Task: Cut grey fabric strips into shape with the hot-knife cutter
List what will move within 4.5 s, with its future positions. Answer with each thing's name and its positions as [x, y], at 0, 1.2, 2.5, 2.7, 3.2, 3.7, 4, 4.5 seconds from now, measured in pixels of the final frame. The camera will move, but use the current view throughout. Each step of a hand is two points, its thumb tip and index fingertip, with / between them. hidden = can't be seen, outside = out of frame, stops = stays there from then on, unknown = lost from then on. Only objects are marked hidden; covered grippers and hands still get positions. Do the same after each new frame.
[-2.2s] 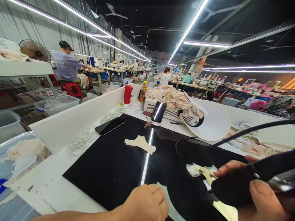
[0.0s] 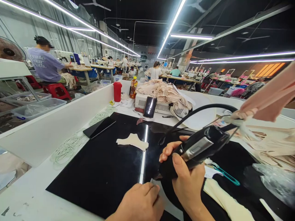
black hot-knife cutter: [194, 152] [272, 197] outside [294, 216] [289, 210] [204, 174] [183, 165] [181, 162]
thin grey fabric piece: [162, 198] [161, 197] [156, 192] [157, 192] [164, 201] [145, 195] [144, 195] [143, 196]
left hand: [162, 202]/[159, 200] [164, 215]/[165, 204] outside/[182, 219] outside/[183, 219] [157, 213]/[164, 198] [133, 197]/[136, 195] [134, 202]/[138, 192] [132, 196]/[138, 187]
right hand: [174, 149]/[182, 141] [219, 186]/[230, 174] [235, 196]/[244, 184] [230, 197]/[240, 186] [231, 193]/[239, 182] [172, 171]/[183, 159] [156, 162]/[168, 152] [153, 162]/[164, 152]

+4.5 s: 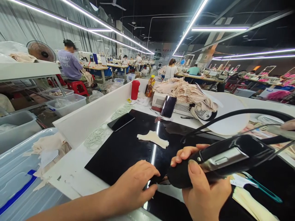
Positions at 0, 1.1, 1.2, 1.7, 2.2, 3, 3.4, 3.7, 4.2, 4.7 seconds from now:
black hot-knife cutter: [220, 160] [267, 164] [265, 163] [254, 170] [250, 169] [245, 180] [290, 183] outside [267, 173] [267, 175]
thin grey fabric piece: [166, 188] [177, 194] [178, 194] [179, 195] [177, 195] [172, 196] [181, 192] [173, 184] [174, 187] [174, 188]
left hand: [154, 187]/[161, 179] [153, 184]/[164, 192] [160, 185]/[170, 187] [170, 208]/[182, 186] [169, 214]/[184, 186] [168, 219]/[184, 187] [168, 195]/[165, 193] [160, 174]/[157, 176] [181, 212]/[182, 187] outside/[182, 185]
right hand: [187, 156]/[197, 148] [216, 159]/[229, 150] [219, 155]/[236, 148] [215, 160]/[226, 152] [210, 161]/[221, 155] [202, 170]/[210, 159] [244, 168]/[255, 159] [243, 167]/[257, 161] [224, 162]/[237, 158] [224, 163]/[235, 159]

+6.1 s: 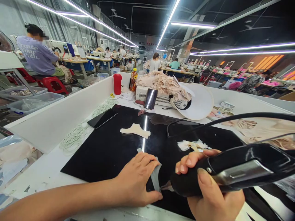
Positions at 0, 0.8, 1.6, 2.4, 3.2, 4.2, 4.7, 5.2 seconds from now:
black hot-knife cutter: [233, 170] [240, 162] [233, 164] [236, 183] [244, 164] [253, 161] [253, 144] [253, 144]
thin grey fabric piece: [154, 173] [161, 174] [161, 177] [162, 179] [164, 181] [162, 180] [160, 181] [144, 153]
left hand: [162, 202]/[160, 165] [153, 179]/[157, 182] [155, 198]/[162, 186] [156, 204]/[166, 188] [162, 218]/[171, 188] [156, 184]/[163, 170] [152, 174]/[154, 176] [145, 146]/[142, 145]
right hand: [196, 162]/[204, 153] [204, 155]/[214, 147] [200, 158]/[208, 150] [202, 179]/[206, 163] [209, 156]/[219, 149] [218, 151]/[232, 147] [188, 170]/[187, 156] unknown

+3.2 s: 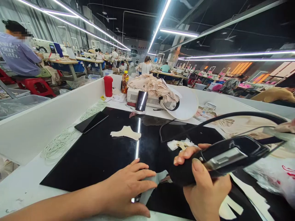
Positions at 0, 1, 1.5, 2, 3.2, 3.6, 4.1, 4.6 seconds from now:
black hot-knife cutter: [218, 160] [226, 156] [225, 141] stops
thin grey fabric piece: [153, 182] [151, 181] [149, 183] [133, 155] [126, 133] stops
left hand: outside/[160, 188] [146, 186]/[153, 172] [142, 176]/[144, 179] [134, 148]/[132, 148] [122, 131]/[121, 132] [120, 130]/[120, 130] [142, 152]/[143, 152] [189, 203]/[195, 200]
right hand: [191, 154]/[199, 147] [199, 149]/[210, 144] [174, 170]/[173, 156] unknown

